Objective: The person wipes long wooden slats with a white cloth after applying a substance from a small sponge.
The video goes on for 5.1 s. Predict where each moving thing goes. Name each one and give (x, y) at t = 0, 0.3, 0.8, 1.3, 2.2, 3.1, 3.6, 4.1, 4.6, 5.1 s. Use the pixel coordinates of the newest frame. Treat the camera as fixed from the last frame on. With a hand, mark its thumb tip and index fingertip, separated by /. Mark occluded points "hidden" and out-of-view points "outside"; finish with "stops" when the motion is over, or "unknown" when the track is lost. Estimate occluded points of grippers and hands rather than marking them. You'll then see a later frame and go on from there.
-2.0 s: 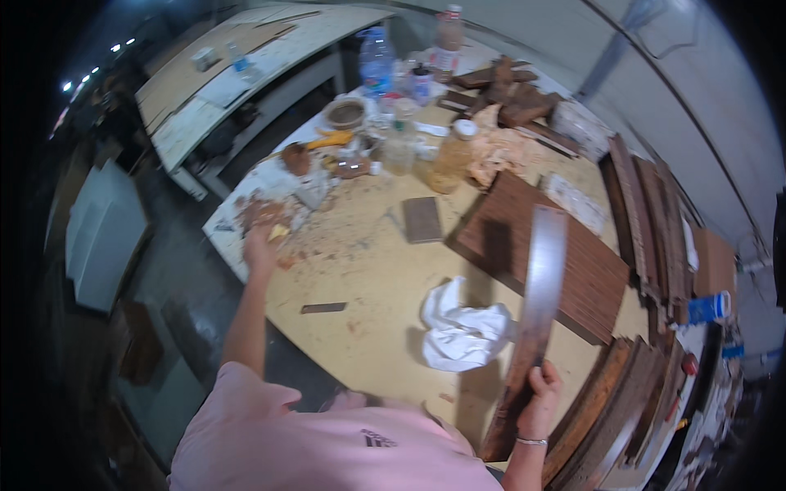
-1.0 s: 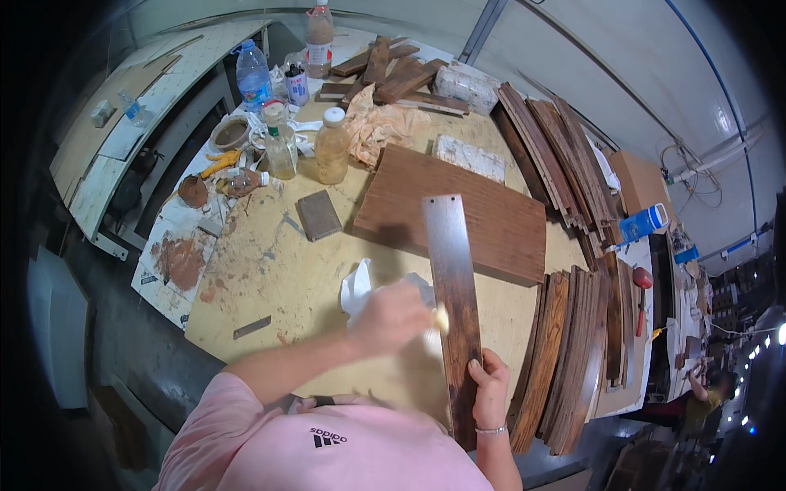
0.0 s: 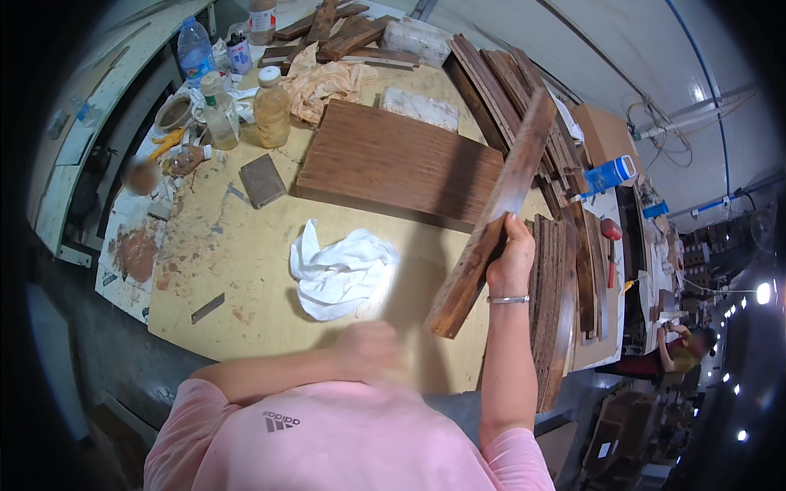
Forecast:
small yellow sponge: (395, 372) (449, 344) (407, 197) (187, 198) (146, 264) stops
white cloth: (341, 273) (341, 273) (341, 273) (341, 273) (366, 239) (411, 369) (379, 340) (349, 307) (353, 309) (338, 269)
long dark wooden slat: (497, 215) (482, 243) (409, 261) (387, 291) (437, 294) (539, 259) (523, 263) (521, 295) (518, 313) (518, 313)
left hand: (397, 358)/(397, 352) (432, 354)/(437, 344) (397, 204)/(394, 199) (191, 205)/(185, 205) (361, 277)/(360, 259) (386, 352)/(401, 357) (347, 328)/(368, 330) (312, 304)/(330, 302) (316, 308)/(334, 307) (300, 277)/(317, 267)
right hand: (513, 212)/(499, 211) (480, 222)/(467, 229) (408, 271)/(391, 292) (406, 321)/(398, 344) (438, 311)/(423, 328) (538, 247)/(509, 244) (529, 260)/(522, 254) (515, 316)/(534, 305) (421, 230)/(437, 218) (430, 230)/(448, 208)

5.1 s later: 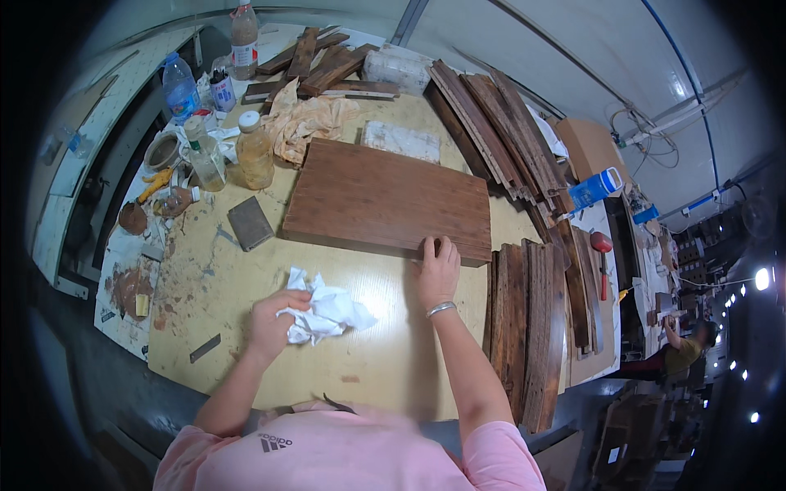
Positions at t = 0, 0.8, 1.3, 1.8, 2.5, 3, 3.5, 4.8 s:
white cloth: (324, 311) (321, 320) (388, 274) (368, 339) (307, 393) (255, 358) (298, 362) (266, 368)
long dark wooden slat: hidden hidden hidden hidden (339, 343) (341, 334) (331, 360) (393, 261)
batch of brown wooden slats: (389, 201) (379, 211) (372, 210) (344, 264) (330, 259) stops
left hand: (289, 320)/(305, 309) (295, 331)/(302, 322) (359, 250)/(370, 259) (329, 312)/(349, 320) (288, 359)/(293, 370) (217, 330)/(223, 339) (278, 362)/(282, 348) (149, 299)/(142, 290)
right hand: (414, 263)/(430, 240) (481, 189)/(487, 179) (424, 171)/(437, 174) (387, 224)/(405, 221) (371, 356)/(372, 340) (367, 351)/(370, 342) (354, 375)/(362, 371) (390, 295)/(392, 291)

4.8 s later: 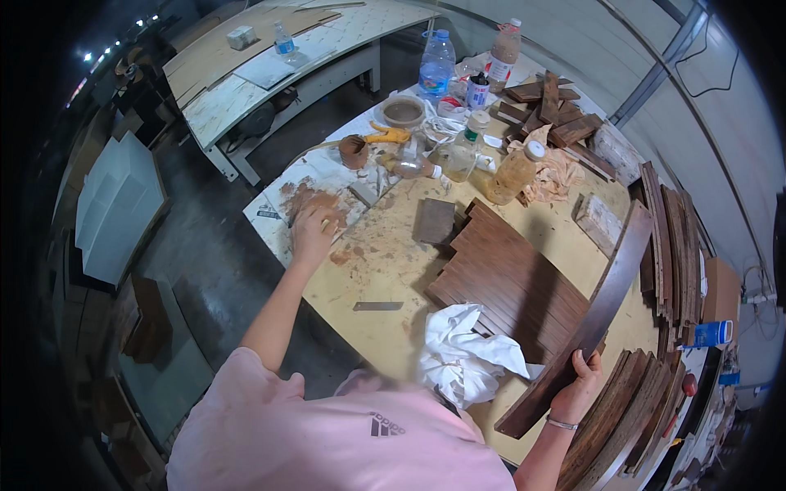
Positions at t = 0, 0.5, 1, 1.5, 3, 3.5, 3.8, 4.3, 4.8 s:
small yellow sponge: (328, 223) (438, 251) (510, 427) (550, 383) (586, 326) (463, 283) (336, 222) (337, 229) (337, 229)
white cloth: (467, 356) (467, 356) (467, 356) (467, 356) (467, 356) (467, 356) (467, 356) (494, 361) (559, 295)
long dark wooden slat: (593, 325) (569, 318) (612, 319) (583, 324) (554, 352) (602, 345) (580, 356) (576, 360) (547, 388)
left hand: (340, 225)/(337, 213) (421, 262)/(419, 256) (507, 419)/(506, 411) (535, 384)/(534, 377) (570, 327)/(568, 321) (443, 294)/(442, 286) (340, 224)/(335, 210) (460, 343)/(467, 337) (533, 251)/(544, 247)
right hand: (578, 348)/(580, 347) (565, 340)/(564, 340) (609, 330)/(605, 337) (581, 341)/(579, 344) (547, 373)/(525, 384) (595, 351)/(582, 349) (568, 370)/(554, 366) (569, 366)/(550, 365) (550, 417)/(531, 412)

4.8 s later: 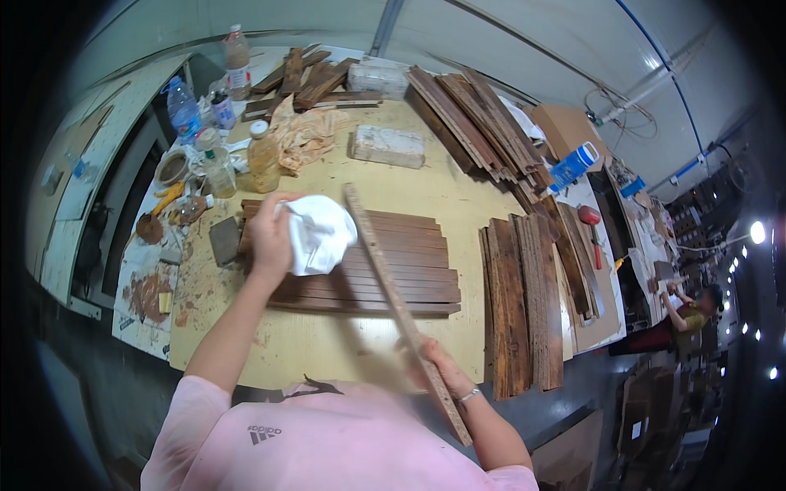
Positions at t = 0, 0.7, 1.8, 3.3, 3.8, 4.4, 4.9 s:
small yellow sponge: (165, 302) (165, 302) (165, 302) (165, 304) (168, 298) (315, 227) (372, 265)
white cloth: (318, 233) (319, 316) (254, 221) (319, 333) stops
long dark wooden slat: (400, 313) (510, 305) stops
long dark wooden slat: hidden (366, 308) (335, 322) (419, 244) (363, 268) (378, 292) (390, 251)
left hand: (288, 213)/(295, 204) (291, 294)/(301, 290) (241, 236)/(244, 218) (170, 303)/(167, 297) (171, 300)/(166, 299) (316, 236)/(308, 238) (372, 278)/(363, 278)
right hand: (421, 336)/(407, 342) (403, 313)/(412, 304) (397, 356)/(406, 359) (420, 259)/(421, 257) (383, 304)/(385, 298) (405, 341)/(405, 333) (407, 277)/(404, 273)

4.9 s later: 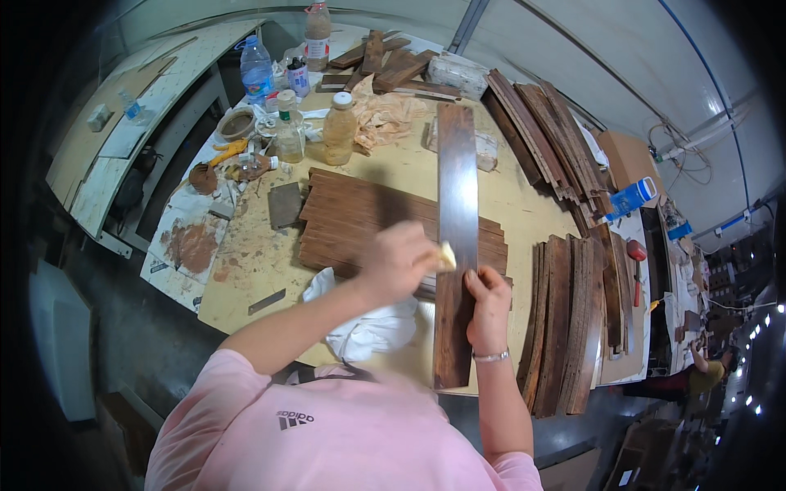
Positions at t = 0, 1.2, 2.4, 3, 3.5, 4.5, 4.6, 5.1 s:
small yellow sponge: (446, 255) (460, 253) hidden (222, 262) (222, 262) (222, 262) (222, 262) (195, 254)
white cloth: (366, 322) (366, 322) (366, 322) (366, 322) (366, 322) (366, 322) (363, 308) (343, 319)
long dark wooden slat: (457, 245) (443, 263) (476, 275) (547, 324) (552, 335) (552, 324) stops
left hand: (438, 269)/(429, 267) (442, 259)/(441, 252) (245, 243)/(258, 208) (460, 447)/(540, 421) (435, 437)/(575, 392) (382, 337)/(406, 301) (360, 355)/(379, 329) (221, 266)/(219, 259)
right hand: (469, 274)/(466, 270) (442, 262)/(423, 272) (488, 293)/(484, 302) (528, 350)/(555, 342) (554, 354)/(565, 348) (441, 312)/(450, 299) (438, 312)/(447, 302) (424, 309)/(432, 302)

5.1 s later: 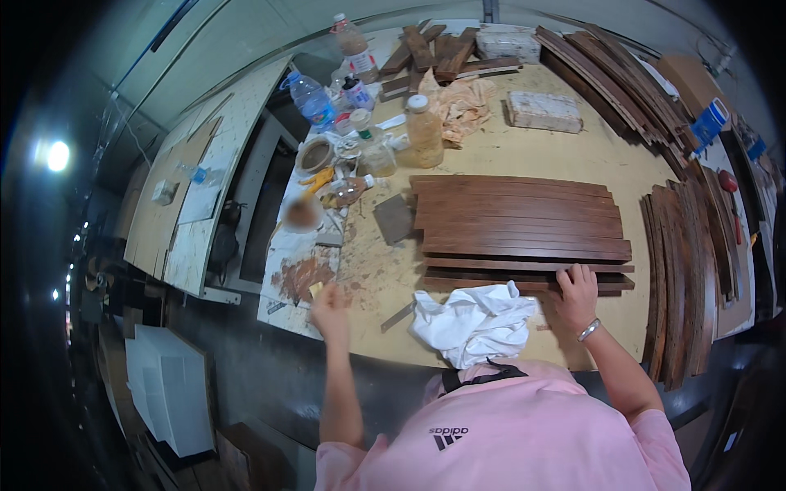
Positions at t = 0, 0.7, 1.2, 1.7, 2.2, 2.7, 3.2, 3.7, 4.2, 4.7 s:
small yellow sponge: (317, 291) (335, 268) (578, 241) (650, 288) (652, 281) (647, 259) (623, 245) (646, 318) (686, 345) (534, 185)
long dark wooden slat: (528, 284) (534, 265) (553, 279) (576, 227) (600, 208) (568, 230) (564, 231) (604, 214) (596, 247) (555, 289)
left hand: (341, 292)/(338, 286) (334, 275)/(330, 272) (496, 247)/(499, 250) (560, 281)/(562, 280) (552, 270)/(553, 269) (551, 262)/(557, 248) (532, 258)/(533, 254) (564, 327)/(566, 320) (591, 354)/(598, 343) (488, 191)/(482, 189)
right hand: (553, 290)/(560, 281) (568, 297)/(568, 308) (582, 314)/(580, 325) (593, 247)/(586, 256) (612, 221)/(603, 228) (583, 257)/(579, 270) (581, 259)/(577, 269) (618, 209)/(606, 213) (588, 235)/(583, 243) (554, 305)/(548, 330)

